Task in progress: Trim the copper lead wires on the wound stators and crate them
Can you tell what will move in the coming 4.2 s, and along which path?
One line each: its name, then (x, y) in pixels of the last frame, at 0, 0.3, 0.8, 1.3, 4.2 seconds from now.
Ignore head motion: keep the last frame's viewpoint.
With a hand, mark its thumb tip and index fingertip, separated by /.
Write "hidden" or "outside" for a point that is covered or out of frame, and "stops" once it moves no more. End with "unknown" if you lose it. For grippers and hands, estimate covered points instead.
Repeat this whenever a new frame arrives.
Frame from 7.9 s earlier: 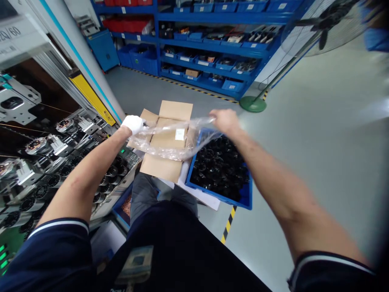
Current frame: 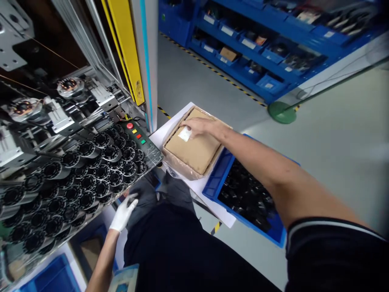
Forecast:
cardboard sheet with white label: (193, 142) (193, 143) (200, 173) (214, 232) (137, 199)
blue crate of black plastic parts: (252, 193) (252, 193) (252, 193) (252, 193) (247, 184)
left hand: (138, 200)/(138, 195) (137, 215)/(139, 208) (34, 286)/(37, 274) unknown
right hand: (191, 138)/(181, 129) (182, 131)/(182, 128) unknown

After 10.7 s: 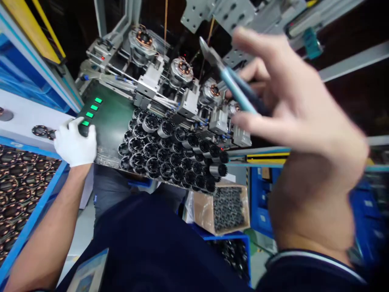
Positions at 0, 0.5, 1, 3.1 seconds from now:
blue-handled wire cutters: (232, 81) (186, 174) (187, 166) (192, 171)
copper-wound stator: (182, 68) (182, 68) (182, 68) (115, 119)
left hand: (93, 125)/(80, 118) (95, 124)/(76, 114) (99, 87)/(94, 70) (113, 132)/(109, 121)
right hand: (223, 117)/(224, 44) (195, 195)/(200, 176) (216, 157)/(212, 140) (186, 107)/(183, 101)

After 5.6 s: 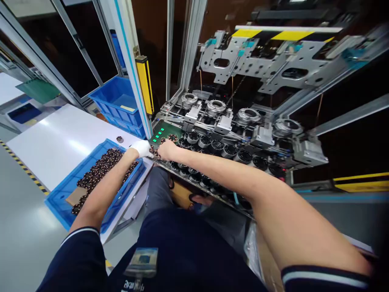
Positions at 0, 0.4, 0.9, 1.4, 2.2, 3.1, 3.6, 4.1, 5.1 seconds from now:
unwound silver and black stator: hidden (173, 159) (179, 147) (196, 105) (201, 90) (226, 123) (230, 136) (215, 100) (197, 99)
unwound silver and black stator: hidden (203, 162) (216, 155) (233, 116) (243, 106) (259, 125) (266, 138) (252, 103) (222, 99)
left hand: (158, 153)/(152, 150) (172, 164)/(173, 154) (187, 156)/(179, 148) (198, 114)/(196, 100) (205, 101)/(203, 81) (234, 130)/(227, 110) (233, 152)/(230, 119) (207, 114)/(219, 90) unknown
right hand: (158, 159)/(162, 156) (192, 162)/(196, 160) (209, 165)/(213, 160) (224, 122)/(232, 111) (232, 112)/(240, 101) (253, 131)/(254, 112) (253, 147)/(265, 130) (238, 118)/(255, 96) (217, 106)/(226, 98)

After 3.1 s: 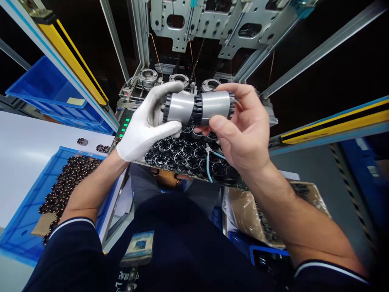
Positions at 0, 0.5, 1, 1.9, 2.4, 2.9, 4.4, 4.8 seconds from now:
unwound silver and black stator: (180, 109) (186, 126) (165, 78) (154, 77) (151, 77) (149, 73) stops
unwound silver and black stator: (215, 106) (224, 125) (206, 76) (182, 72) (179, 81) (179, 82) hidden hidden
unwound silver and black stator: hidden hidden hidden hidden hidden hidden (258, 90) (246, 97)
left hand: (189, 118)/(180, 89) (192, 147)/(184, 102) (161, 97)/(167, 62) unknown
right hand: (210, 116)/(210, 88) (212, 137)/(223, 111) (195, 97)/(209, 66) (179, 82)/(186, 71) (170, 102)/(172, 81) (189, 136)/(191, 130) (244, 100)/(257, 80) (234, 102)/(249, 85)

